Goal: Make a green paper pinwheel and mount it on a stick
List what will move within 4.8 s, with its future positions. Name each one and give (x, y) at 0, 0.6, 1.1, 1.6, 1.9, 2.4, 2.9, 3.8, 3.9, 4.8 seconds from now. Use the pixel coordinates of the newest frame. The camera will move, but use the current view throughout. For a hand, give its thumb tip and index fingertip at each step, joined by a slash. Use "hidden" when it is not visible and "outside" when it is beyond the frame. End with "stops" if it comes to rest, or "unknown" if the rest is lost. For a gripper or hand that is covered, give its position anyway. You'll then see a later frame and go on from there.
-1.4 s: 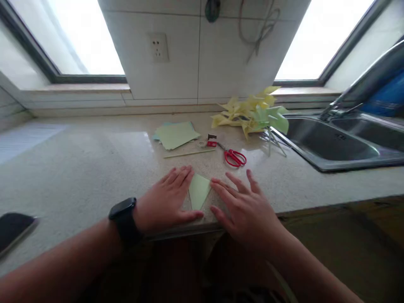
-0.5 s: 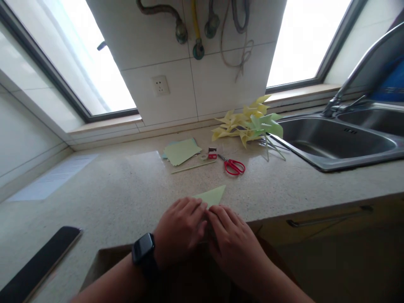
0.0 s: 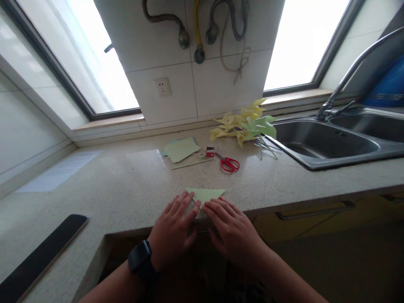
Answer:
folded green paper triangle: (205, 196) (204, 197) (201, 198) (200, 199) (200, 200) (200, 203) (197, 211) (182, 191) (182, 191) (181, 208)
red-handled scissors: (226, 162) (226, 162) (226, 162) (226, 162) (226, 162) (226, 162) (226, 162) (230, 162) (232, 166) (223, 214)
left hand: (192, 225)/(202, 203) (190, 226)/(199, 202) (190, 225)/(196, 204) (188, 224)/(190, 197) (188, 224)/(190, 198) (187, 224)/(191, 194) (189, 220)/(199, 205) (176, 189)/(181, 194) (176, 189)/(180, 193) (177, 197)/(182, 193)
right hand: (212, 228)/(202, 210) (222, 217)/(220, 199) (219, 218)/(219, 196) (220, 219)/(218, 196) (220, 218)/(217, 196) (223, 216)/(219, 207) (215, 223)/(209, 223) (230, 162)/(232, 157) (232, 165)/(234, 161) (230, 218)/(219, 208)

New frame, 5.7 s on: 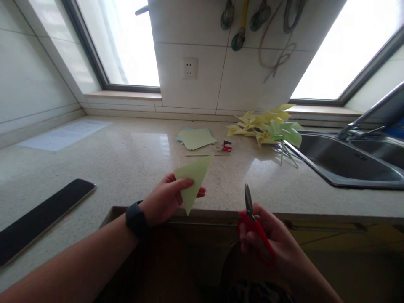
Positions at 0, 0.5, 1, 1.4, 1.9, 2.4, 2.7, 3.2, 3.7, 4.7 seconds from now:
folded green paper triangle: (193, 178) (196, 185) (201, 197) (202, 201) (206, 205) (208, 212) (211, 214) stops
red-handled scissors: (253, 226) (256, 233) (258, 252) (259, 252) (261, 251) (264, 250) stops
left hand: (194, 181)/(196, 176) (197, 186)/(197, 192) (203, 201)/(201, 207) (203, 204)/(202, 208) (206, 213)/(205, 216) (209, 221)/(208, 228) (212, 225)/(212, 232) (211, 223)/(219, 226) (212, 225)/(221, 225) (211, 227)/(219, 227)
right hand: (246, 234)/(244, 223) (261, 241)/(242, 222) (279, 284)/(247, 254) (277, 280)/(244, 251) (278, 278)/(248, 252) (285, 277)/(251, 252) (291, 276)/(251, 250) (294, 281)/(252, 254) (290, 279)/(255, 253) (287, 278)/(257, 254)

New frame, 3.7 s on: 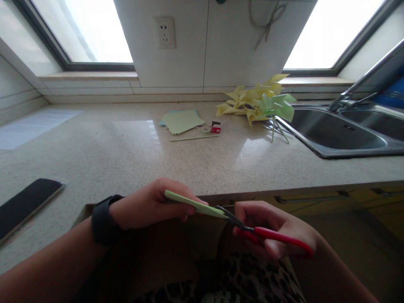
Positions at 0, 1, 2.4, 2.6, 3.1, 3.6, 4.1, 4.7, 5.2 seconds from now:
folded green paper triangle: (193, 205) (194, 204) (197, 210) (197, 210) (198, 213) (200, 216) (203, 202) (207, 207) (208, 211)
red-handled scissors: (254, 231) (254, 233) (250, 234) (249, 235) (247, 238) (249, 238) (251, 229) (254, 231) (255, 233)
left hand: (195, 212)/(205, 211) (194, 215)/(203, 213) (197, 219)/(207, 218) (197, 220)/(208, 219) (199, 222)/(211, 220) (201, 227)/(214, 227) (194, 197)/(210, 187) (200, 204)/(216, 195) (201, 211)/(216, 202)
right hand: (278, 261)/(242, 234) (274, 259)/(245, 235) (271, 266)/(243, 237) (269, 264)/(244, 237) (276, 281)/(240, 234) (281, 285)/(246, 224) (272, 267)/(251, 220) (281, 271)/(252, 218) (289, 269)/(250, 219)

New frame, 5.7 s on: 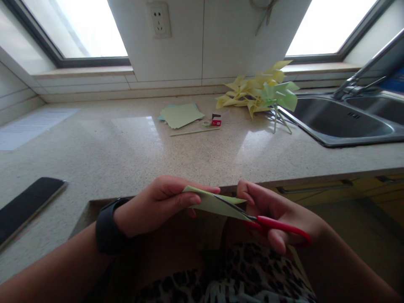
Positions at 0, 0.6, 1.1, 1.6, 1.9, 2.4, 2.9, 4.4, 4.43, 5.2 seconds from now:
folded green paper triangle: (210, 203) (210, 203) (213, 207) (214, 210) (214, 208) (214, 208) (213, 213) (210, 212) (209, 212) (207, 210)
red-handled scissors: (257, 221) (256, 221) (259, 225) (258, 226) (256, 224) (255, 222) (256, 225) (308, 239) (306, 239) (296, 236)
left hand: (204, 201)/(220, 193) (204, 201)/(222, 191) (206, 206)/(222, 197) (207, 208)/(224, 201) (209, 204)/(224, 199) (209, 204)/(224, 199) (209, 221)/(224, 192) (210, 222)/(224, 220) (210, 221)/(224, 220) (206, 213)/(223, 212)
right hand: (293, 254)/(254, 209) (278, 251)/(226, 180) (282, 251)/(224, 174) (282, 255)/(222, 176) (277, 250)/(222, 177) (279, 250)/(222, 179) (272, 263)/(220, 180) outside/(245, 193) outside/(244, 194) (357, 279)/(240, 197)

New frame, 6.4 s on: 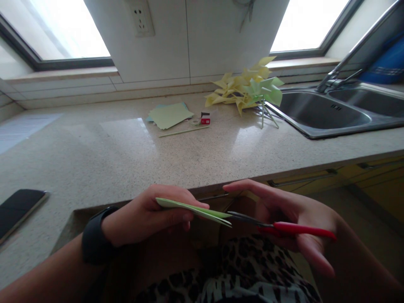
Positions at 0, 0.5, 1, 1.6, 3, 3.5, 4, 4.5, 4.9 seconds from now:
folded green paper triangle: (194, 210) (196, 216) (196, 215) (196, 215) (200, 219) (200, 219) (202, 223) (203, 222) (205, 225)
red-handled scissors: (275, 226) (269, 229) (267, 229) (264, 227) (257, 230) (254, 228) (253, 232) (251, 230) (250, 234)
left hand: (194, 215)/(209, 213) (196, 222)/(213, 219) (194, 221)/(213, 218) (194, 220)/(212, 217) (199, 226)/(218, 224) (198, 224)/(212, 227) (200, 229)/(220, 227) (201, 230)/(216, 230) (205, 233)/(224, 228)
right hand: (340, 292)/(225, 193) (339, 290)/(220, 199) (323, 271)/(221, 197) (306, 272)/(222, 200) (315, 280)/(219, 208) (284, 262)/(219, 209) (310, 288)/(220, 214) (299, 285)/(219, 208) (307, 287)/(220, 213)

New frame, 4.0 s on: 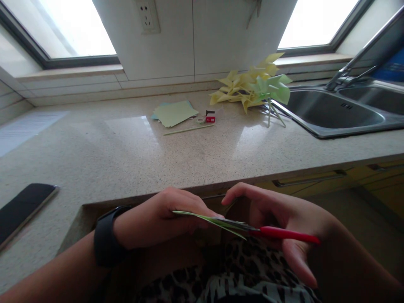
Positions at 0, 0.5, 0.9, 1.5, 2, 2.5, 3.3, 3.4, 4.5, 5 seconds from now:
folded green paper triangle: (209, 221) (210, 219) (212, 223) (213, 224) (214, 223) (212, 223) (213, 224) (213, 224) (213, 223) (208, 199)
red-handled scissors: (261, 231) (259, 230) (258, 233) (255, 233) (253, 233) (252, 231) (250, 231) (249, 231) (249, 230) (260, 183)
left hand: (207, 226)/(227, 226) (208, 227)/(223, 229) (212, 231)/(232, 226) (213, 232)/(232, 231) (213, 233)/(231, 232) (212, 231)/(229, 232) (214, 234)/(229, 233) (214, 234)/(229, 234) (213, 229)/(230, 228) (210, 217)/(232, 193)
right hand: (324, 290)/(226, 212) (312, 286)/(225, 207) (321, 289)/(227, 211) (311, 285)/(225, 213) (311, 292)/(224, 214) (308, 291)/(224, 213) (310, 302)/(223, 217) (302, 296)/(224, 216) (281, 289)/(223, 217) (252, 200)/(248, 169)

